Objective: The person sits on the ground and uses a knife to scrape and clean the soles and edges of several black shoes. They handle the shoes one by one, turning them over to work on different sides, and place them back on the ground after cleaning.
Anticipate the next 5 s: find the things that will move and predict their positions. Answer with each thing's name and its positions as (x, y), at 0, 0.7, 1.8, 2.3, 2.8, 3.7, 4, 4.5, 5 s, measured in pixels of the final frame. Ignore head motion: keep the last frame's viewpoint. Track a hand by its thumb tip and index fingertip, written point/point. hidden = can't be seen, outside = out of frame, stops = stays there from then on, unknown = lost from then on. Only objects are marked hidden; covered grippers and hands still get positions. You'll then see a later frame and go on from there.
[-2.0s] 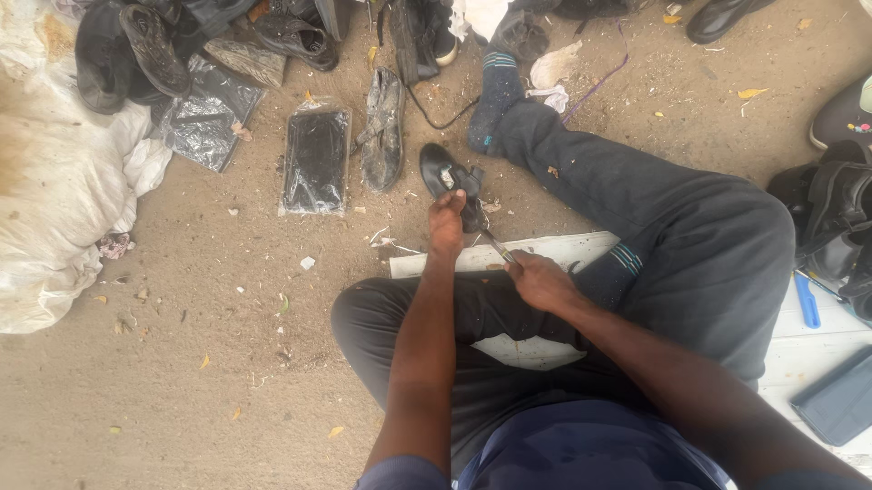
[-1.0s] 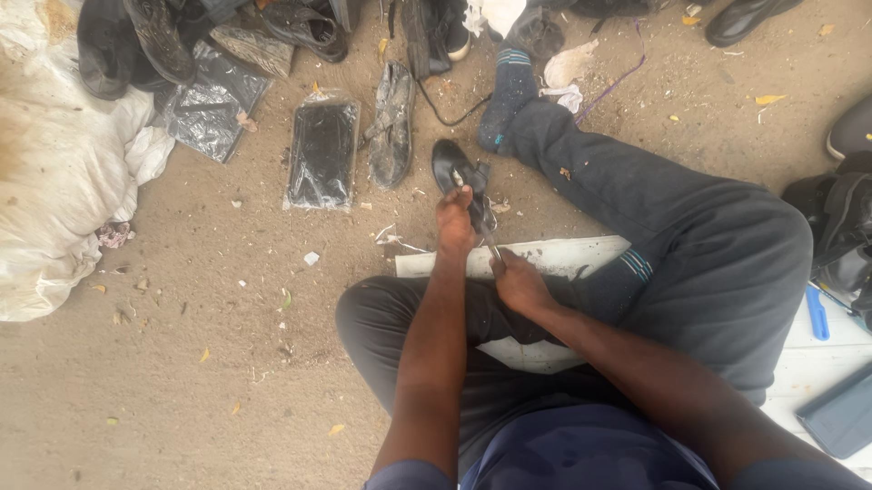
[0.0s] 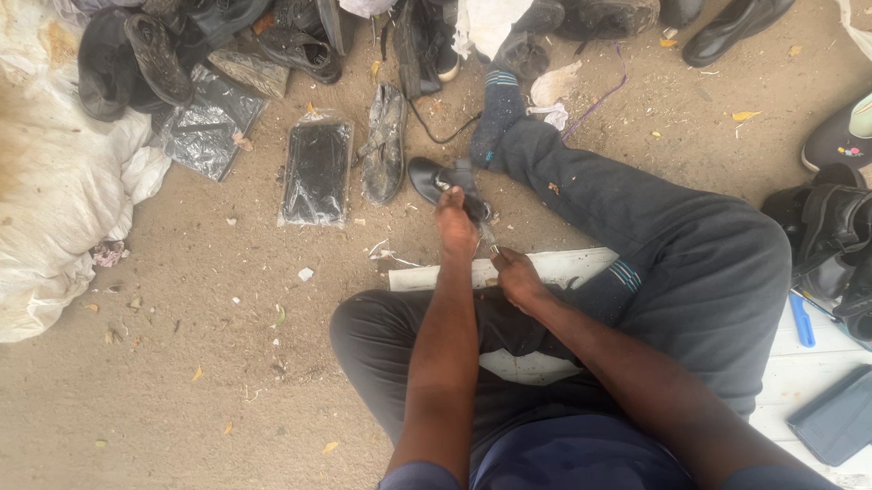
small black strap shoe: (444, 188) (439, 196) (435, 199) (435, 206) (454, 206) (458, 206) (456, 204) (459, 200) (454, 209)
knife with a silver blade: (492, 245) (497, 233) (483, 233) (486, 238) (497, 214) (493, 238) (493, 237) (509, 225) (502, 202)
left hand: (460, 188)/(463, 184) (484, 203)/(480, 201) (470, 184)/(464, 183) (454, 176)/(454, 178) (469, 189)/(463, 182) (466, 188)/(459, 179) (458, 184)/(458, 177) (468, 203)/(453, 180) (461, 204)/(449, 196)
right hand: (493, 255)/(494, 252) (499, 241)/(495, 242) (482, 242)/(484, 243) (488, 252)/(489, 248) (497, 222)/(494, 212) (497, 255)/(503, 245) (496, 250)/(503, 232) (513, 238)/(516, 224) (501, 230)/(506, 217)

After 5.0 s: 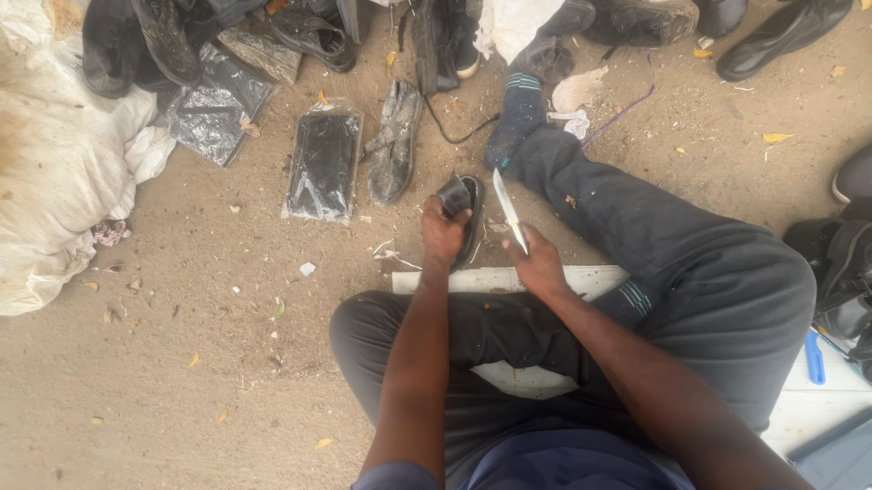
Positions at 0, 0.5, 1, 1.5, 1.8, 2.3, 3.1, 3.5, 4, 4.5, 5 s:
small black strap shoe: (461, 218) (461, 225) (466, 213) (469, 225) (451, 211) (449, 201) (458, 213) (457, 219) stops
knife with a silver blade: (511, 215) (471, 170) (487, 147) (588, 78) (624, 94) (666, 186) (503, 240) (500, 233) (493, 239) (495, 240) (499, 257)
dark insole: hidden hidden hidden (513, 147) (593, 201) hidden hidden hidden hidden hidden hidden
left hand: (468, 213)/(456, 204) (466, 223)/(456, 190) (463, 223)/(445, 196) (479, 259)/(443, 234) (476, 247)/(441, 235) (462, 227)/(459, 221) (461, 225)/(461, 218) (464, 228)/(462, 220) (462, 226)/(464, 219) (470, 227)/(473, 221) (471, 224)/(472, 220)
right hand: (508, 243)/(513, 230) (480, 206)/(482, 202) (489, 186)/(493, 186) (549, 120)/(552, 122) (625, 150)/(628, 144) (661, 225)/(655, 217) (508, 253)/(510, 252) (507, 247)/(510, 242) (495, 251)/(497, 235) (499, 252)/(500, 236) (508, 271)/(508, 267)

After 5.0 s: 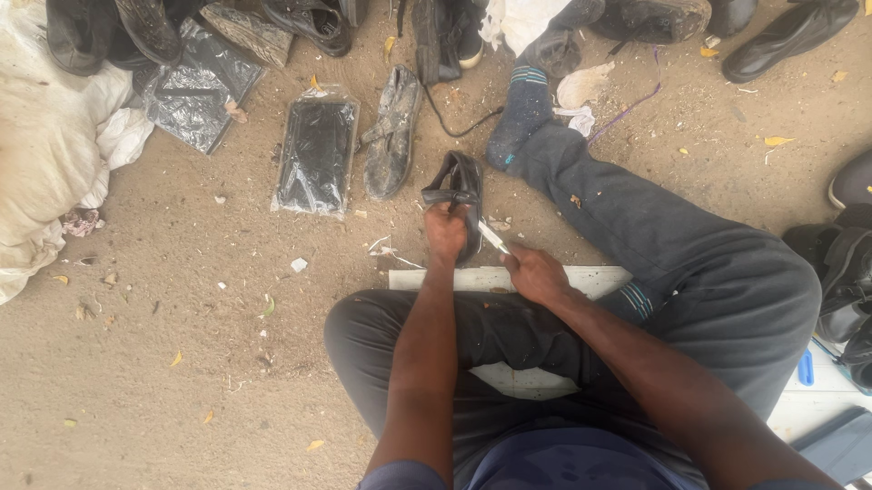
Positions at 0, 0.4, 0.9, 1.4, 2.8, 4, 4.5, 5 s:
small black strap shoe: (456, 201) (457, 204) (452, 200) (451, 201) (440, 216) (453, 227) stops
knife with a silver blade: (495, 241) (495, 253) (495, 279) (492, 294) (502, 257) (510, 252) (492, 255) (482, 264)
left hand: (466, 206)/(467, 202) (468, 205)/(469, 201) (458, 193)/(457, 199) (454, 193)/(453, 194) (484, 223)/(486, 216) (487, 204)/(476, 189) (477, 190)/(469, 189) (461, 172)/(456, 175)
right hand: (504, 256)/(504, 252) (501, 265)/(505, 262) (504, 295)/(506, 305) (496, 310)/(501, 315) (510, 268)/(515, 279) (517, 270)/(523, 258) (500, 274)/(505, 269) (486, 282)/(492, 287)

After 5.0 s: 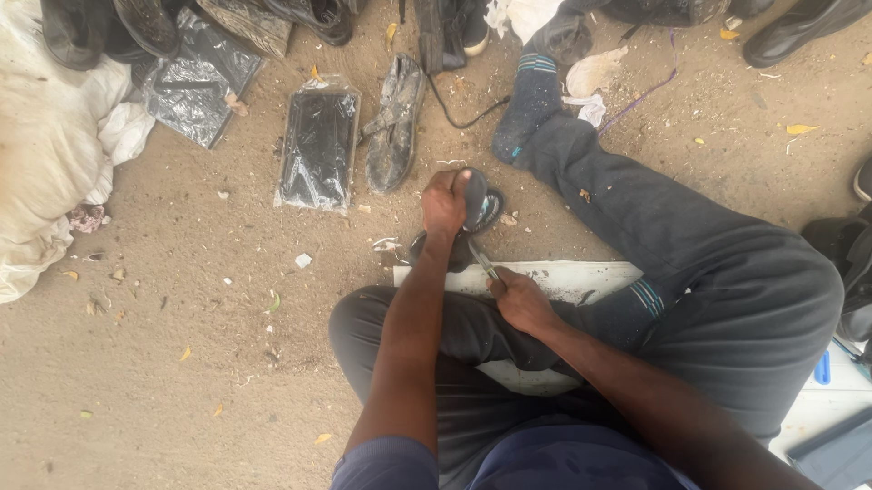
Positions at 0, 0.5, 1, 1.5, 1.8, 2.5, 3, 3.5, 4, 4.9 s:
small black strap shoe: (461, 225) (449, 225) (458, 236) (454, 235) (472, 269) (507, 345) hidden hidden hidden hidden
knife with a silver blade: (486, 265) (503, 259) (535, 275) (549, 235) (522, 225) (555, 314) (584, 254) (616, 190) (537, 222) (545, 218)
dusty grey strap shoe: (395, 122) (395, 122) (395, 122) (395, 122) (395, 122) (395, 122) (395, 122) (395, 122) (395, 122) (453, 219)
black rubber shoe sole: hidden hidden hidden hidden (454, 253) (403, 201) (429, 211) (502, 266) (324, 120) hidden
left hand: (466, 172)/(461, 176) (451, 184)/(431, 171) (484, 237)/(459, 203) (445, 237)/(437, 221) (486, 288)/(492, 275) (400, 193)/(389, 197) (422, 203)/(419, 212) (501, 249)/(499, 250) (352, 119)/(350, 135) (424, 215)/(422, 201)
right hand: (490, 283)/(497, 289) (515, 280)/(522, 261) (548, 295)/(554, 282) (532, 273)/(540, 255) (507, 263)/(511, 251) (540, 359)/(549, 331) (779, 160)/(789, 147) (602, 227)/(600, 220) (546, 249)/(555, 253) (550, 246)/(555, 248)

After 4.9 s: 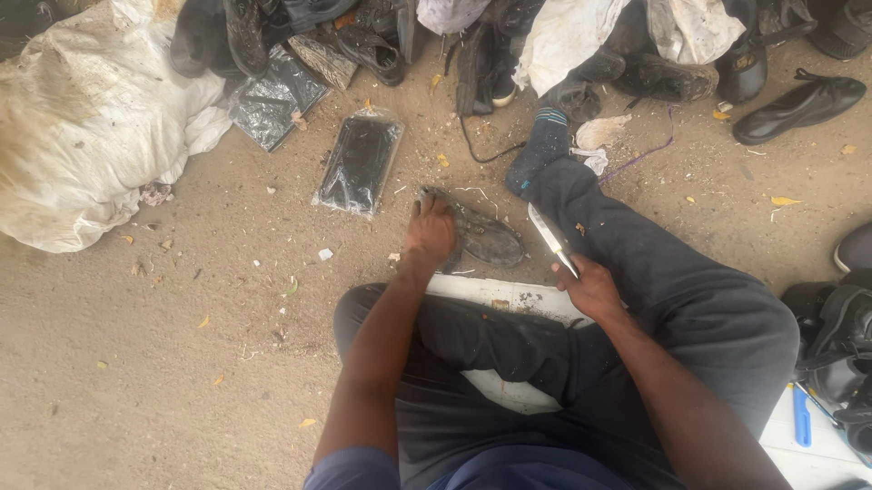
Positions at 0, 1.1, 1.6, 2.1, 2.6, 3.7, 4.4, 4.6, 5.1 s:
knife with a silver blade: (553, 242) (492, 295) (426, 324) (468, 311) (476, 306) (501, 246) (487, 221) (495, 235) (488, 231)
dusty grey strap shoe: (473, 230) (459, 205) (448, 203) (461, 210) (451, 216) (467, 208) (465, 203) stops
left hand: (448, 225)/(448, 214) (441, 226)/(435, 213) (432, 224)/(427, 220) (439, 235)/(439, 223) (440, 229)/(433, 204) (471, 220)/(454, 217) (464, 213)/(463, 216) stops
right hand: (555, 266)/(560, 272) (504, 333)/(511, 327) (442, 354)/(450, 341) (481, 344)/(487, 336) (491, 338)/(495, 331) (509, 264)/(521, 262) (492, 233)/(496, 221) (501, 248)/(506, 233) (490, 238)/(493, 252)

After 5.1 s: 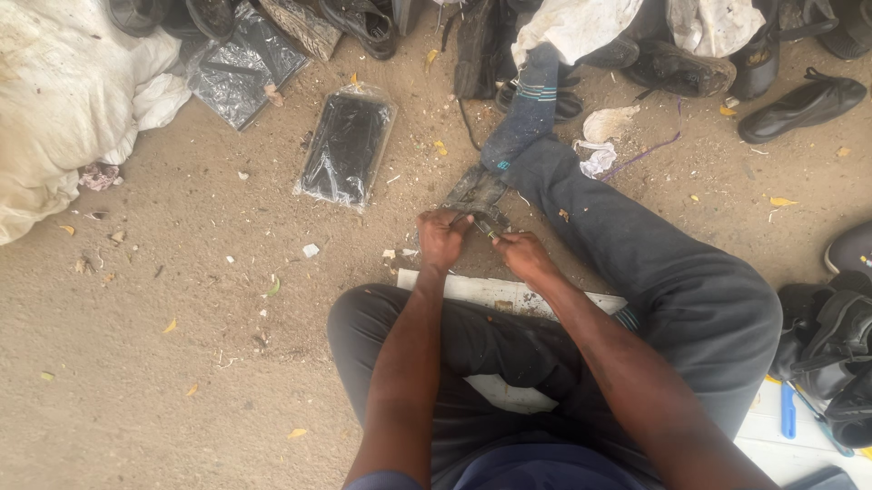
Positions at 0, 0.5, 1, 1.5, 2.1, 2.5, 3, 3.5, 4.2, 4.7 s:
knife with a silver blade: (493, 235) (477, 267) (506, 265) (506, 286) (515, 279) (498, 285) (516, 304) (530, 272) (505, 284) (498, 266)
dusty grey strap shoe: (469, 204) (467, 205) (479, 210) (499, 218) (513, 224) (507, 223) (514, 243) (458, 237) (444, 246) (442, 245)
left hand: (472, 217)/(468, 224) (459, 209)/(461, 214) (470, 233)/(465, 230) (496, 236)/(483, 252) (513, 229)/(513, 230) (506, 223)/(505, 224) (489, 270)/(497, 268) (520, 261)/(515, 257) (499, 231)/(496, 227) (485, 222)/(481, 218)
right hand: (496, 244)/(498, 257) (481, 286)/(480, 287) (514, 283)/(517, 287) (513, 303)/(512, 310) (510, 288)/(505, 297) (488, 294)/(484, 299) (514, 319)/(509, 326) (533, 289)/(534, 286) (511, 300)/(511, 305) (497, 276)/(499, 276)

